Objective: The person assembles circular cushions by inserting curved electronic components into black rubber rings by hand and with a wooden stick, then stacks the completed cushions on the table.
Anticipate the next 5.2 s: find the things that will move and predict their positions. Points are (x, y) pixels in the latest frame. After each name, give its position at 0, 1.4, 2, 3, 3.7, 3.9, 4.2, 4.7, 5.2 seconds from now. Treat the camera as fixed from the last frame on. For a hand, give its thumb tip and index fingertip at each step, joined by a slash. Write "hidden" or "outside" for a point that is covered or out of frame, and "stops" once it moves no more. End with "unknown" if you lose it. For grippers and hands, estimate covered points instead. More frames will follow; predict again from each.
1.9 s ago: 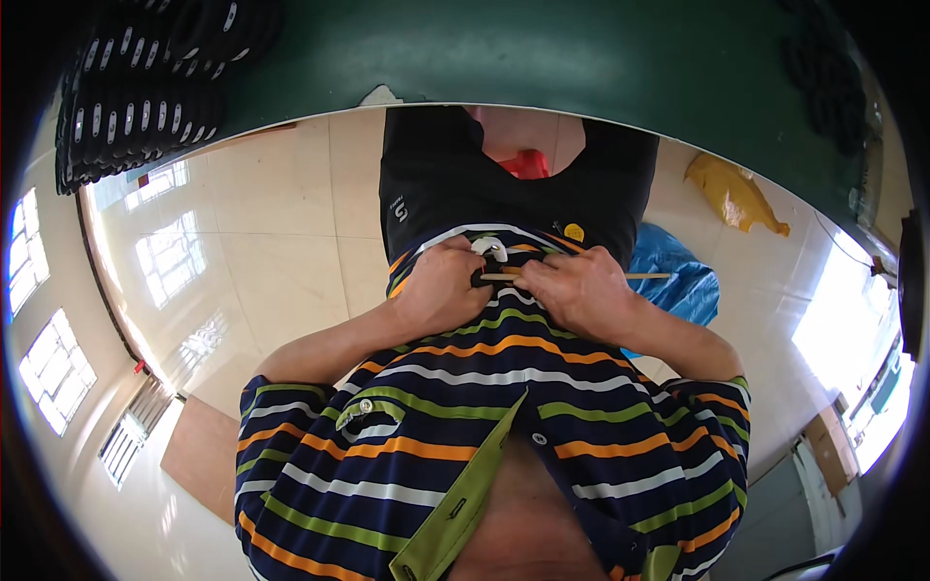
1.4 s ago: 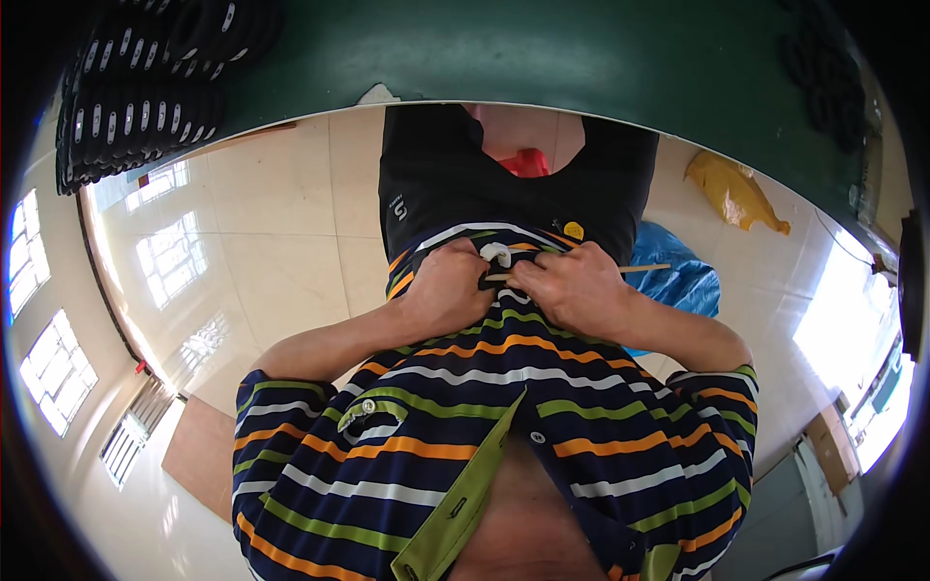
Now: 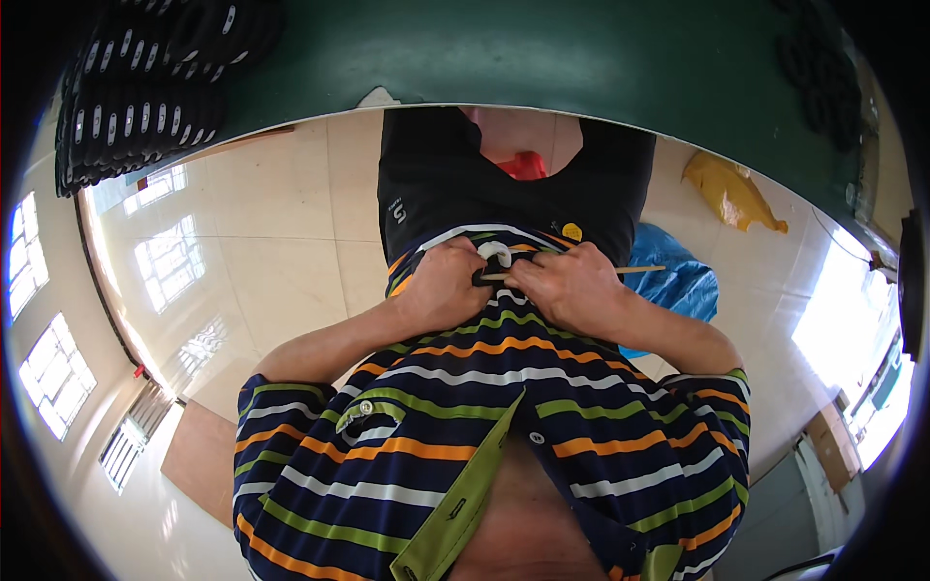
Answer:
thin wooden stick: (575, 272) (696, 49) (696, 21) stops
black rubber ring: (480, 270) (460, 61) (472, 61) (505, 85) (507, 104) (513, 114) (521, 133) (529, 142) (542, 159)
white curved electronic component: (496, 253) (485, 28) (532, 37) (554, 69) (553, 100) (550, 95) (545, 107) (541, 112) (549, 140)
left hand: (482, 289)/(478, 278) (487, 74)/(460, 65) (469, 51)/(456, 24) (513, 62)/(513, 45) (518, 83)/(516, 59) (525, 100)/(518, 76) (534, 121)/(531, 115) (511, 84)/(530, 111) (541, 112)/(520, 128)
right hand: (516, 284)/(526, 278) (670, 46)/(664, 26) (528, 43)/(539, 30) (561, 84)/(571, 73) (565, 108)/(567, 95) (558, 109)/(558, 102) (556, 118)/(556, 92) (562, 97)/(570, 130) (571, 108)/(568, 152)

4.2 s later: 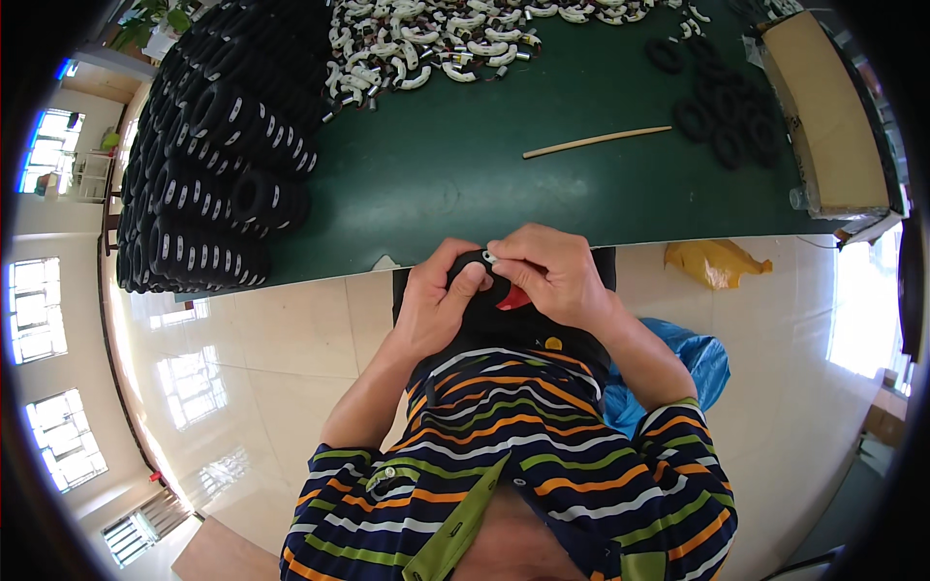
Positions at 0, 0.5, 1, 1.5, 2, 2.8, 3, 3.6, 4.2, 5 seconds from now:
black rubber ring: (478, 277) (486, 283) (496, 292) (501, 312) (492, 303) (502, 323) (497, 323) (495, 314) (498, 313) (505, 329)
white curved electronic component: (490, 257) (490, 259) (498, 278) (502, 295) (499, 286) (503, 307) (501, 306) (497, 301) (494, 296) (504, 314)
left hand: (484, 268)/(487, 262) (467, 245)/(485, 260) (483, 263)/(478, 274) (490, 277)/(477, 296) (468, 250)/(486, 289) (495, 276)/(488, 297) (489, 276)/(484, 306) (482, 268)/(483, 297) (472, 290)/(494, 287) (501, 322)/(509, 308)
right hand: (499, 263)/(495, 245) (499, 247)/(514, 267) (510, 252)/(518, 282) (505, 279)/(514, 303) (506, 264)/(511, 284) (504, 285)/(516, 304) (502, 289)/(515, 307) (497, 279)/(511, 296) (516, 288)/(508, 300) (517, 286)/(502, 305)

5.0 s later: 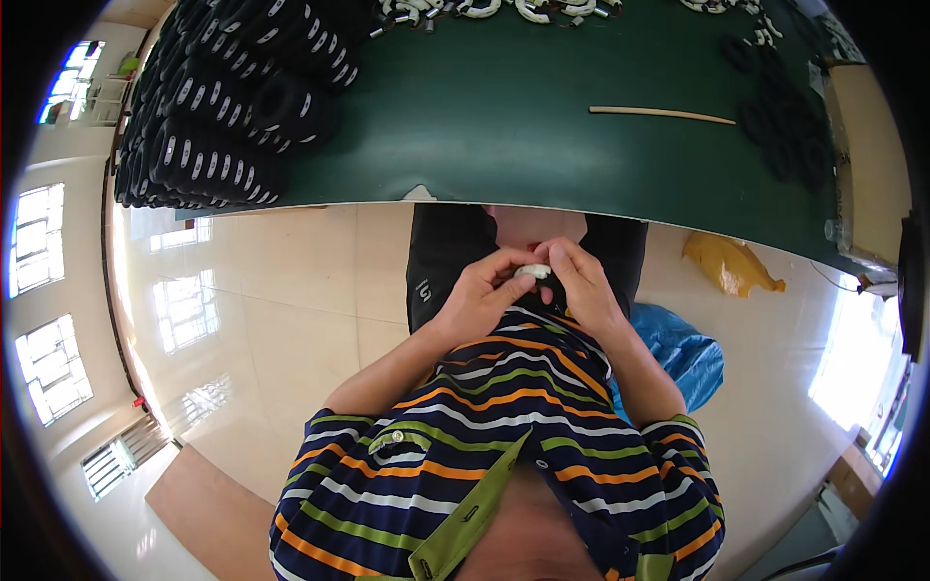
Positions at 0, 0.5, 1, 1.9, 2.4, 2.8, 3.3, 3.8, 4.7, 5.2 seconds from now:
black rubber ring: (532, 286) (515, 322) (516, 329) (518, 330) (511, 330) (522, 350) (527, 349) (529, 341) stops
white curved electronic component: (533, 270) (515, 312) (517, 319) (518, 321) (514, 324) (525, 344) (525, 343) (525, 338) stops
left hand: (530, 278)/(540, 265) (517, 319)/(521, 308) (523, 325)/(527, 319) (525, 324)/(527, 317) (522, 329)/(520, 325) (531, 349)/(529, 344) (523, 347)/(525, 339) (525, 342)/(525, 335) (528, 347)/(522, 343) (527, 340)/(523, 335)
right hand: (553, 243)/(533, 260) (521, 285)/(507, 293) (524, 291)/(506, 297) (528, 288)/(511, 307) (527, 288)/(509, 314) (543, 309)/(513, 328) (549, 309)/(525, 322) (549, 305)/(531, 318) (552, 304)/(535, 312) (546, 303)/(530, 308)

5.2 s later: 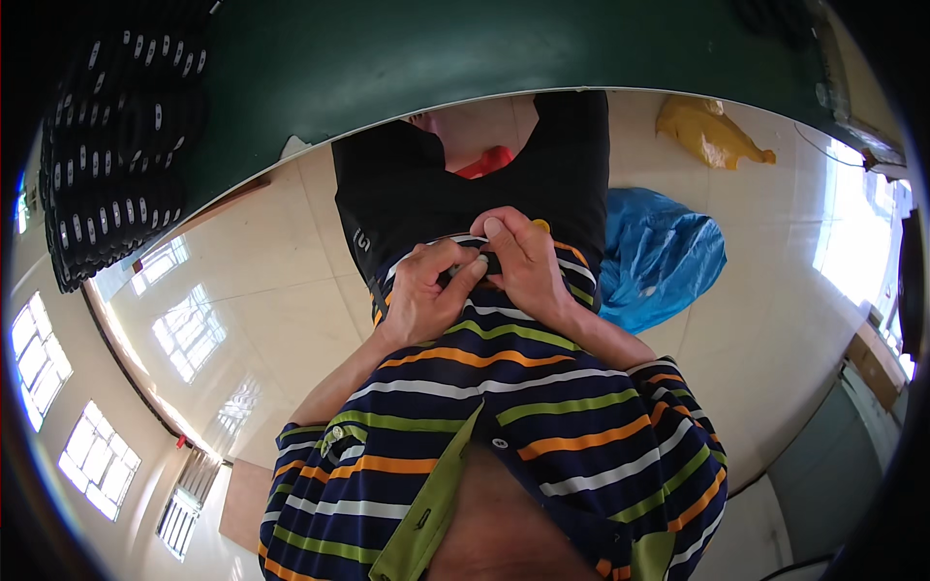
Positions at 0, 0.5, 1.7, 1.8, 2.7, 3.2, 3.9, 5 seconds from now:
black rubber ring: (481, 263) (480, 257) (443, 183) (447, 185) (451, 178) (451, 192) (450, 193) (393, 84)
white curved electronic component: (480, 259) (484, 258) (437, 193) (443, 197) (460, 192) (459, 206) (457, 207) (411, 70)
left hand: (481, 268)/(475, 264) (479, 255)/(476, 242) (438, 203)/(426, 183) (446, 216)/(433, 190) (452, 205)/(442, 192) (451, 211)/(444, 216) (440, 209)/(433, 211) (385, 93)/(378, 61)
right hand: (490, 220)/(476, 229) (483, 219)/(473, 230) (448, 206)/(454, 205) (453, 205)/(460, 206) (467, 198)/(466, 191) (462, 207)/(465, 208) (460, 210)/(471, 209) (401, 21)/(416, 57)

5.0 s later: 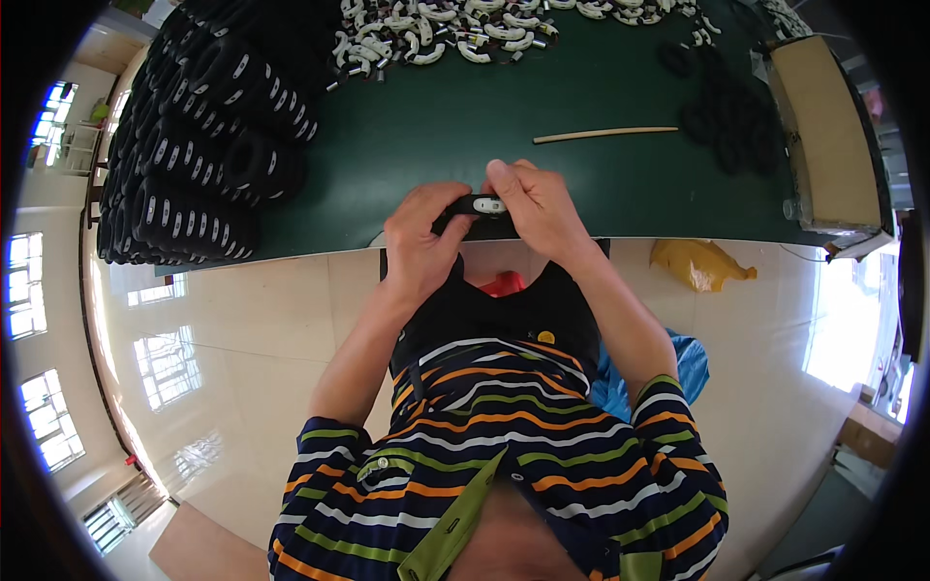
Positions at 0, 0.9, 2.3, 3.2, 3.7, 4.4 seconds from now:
black rubber ring: (474, 212) (496, 219) (486, 206) (492, 203) (487, 197) (505, 204)
white curved electronic component: (488, 205) (504, 223) (489, 204) (492, 198) (503, 199) (515, 199)
left hand: (464, 217)/(467, 192) (477, 184)/(479, 132) (458, 158)/(466, 149) (475, 182)/(477, 167) (463, 165)/(461, 144) (477, 139)/(491, 142)
right hand: (492, 168)/(490, 194) (482, 182)/(495, 208) (495, 169)/(495, 196) (514, 189)/(511, 181) (510, 193)/(500, 179) (506, 155)/(488, 151)

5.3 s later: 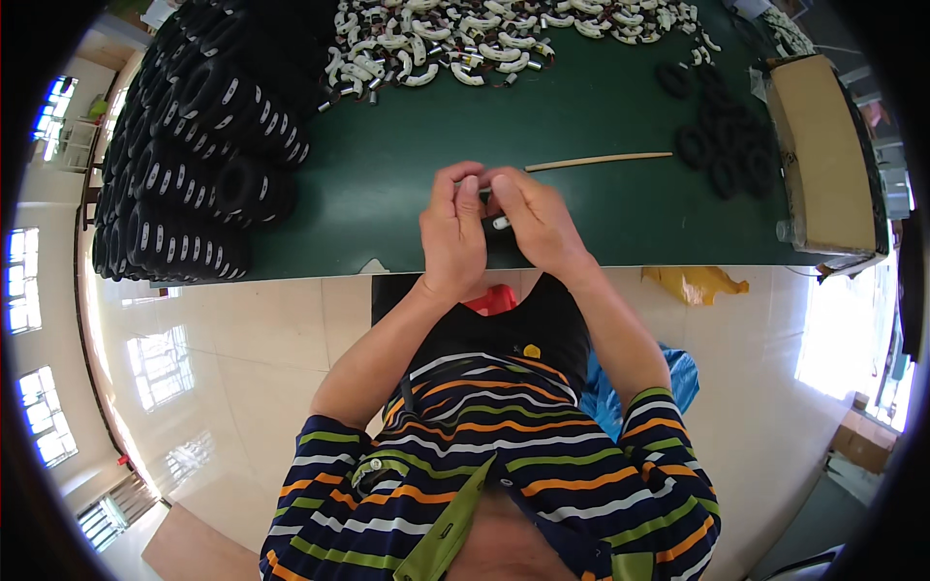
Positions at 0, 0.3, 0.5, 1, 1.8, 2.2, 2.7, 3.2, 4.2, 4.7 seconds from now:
black rubber ring: (497, 228) (499, 227) (497, 225) (478, 237) (276, 174) (245, 168) (243, 164) (228, 173) stops
white curved electronic component: (501, 222) (491, 217) (487, 217) (474, 229) (269, 202) (242, 195) (242, 192) hidden hidden hidden
black rubber ring: (692, 147) (692, 147) (692, 147) (692, 147) (692, 147) (692, 147) (692, 147) (692, 147) (594, 166) (482, 215)
left hand: (475, 180)/(481, 168) (449, 177)/(462, 176) (451, 182)/(461, 181) (468, 243)/(463, 217) (372, 230)/(364, 224) (372, 231)/(367, 226) (372, 231)/(366, 228) (355, 238)/(349, 230) (412, 217)/(411, 198) (479, 233)/(469, 211)
right hand: (491, 188)/(481, 191) (492, 223)/(491, 207) (490, 221)/(488, 209) (481, 238)/(478, 215) (287, 201)/(263, 182) (257, 189)/(234, 177) (254, 186)/(237, 174) (283, 217)/(272, 197) (623, 185)/(600, 166) (508, 222)/(503, 176)

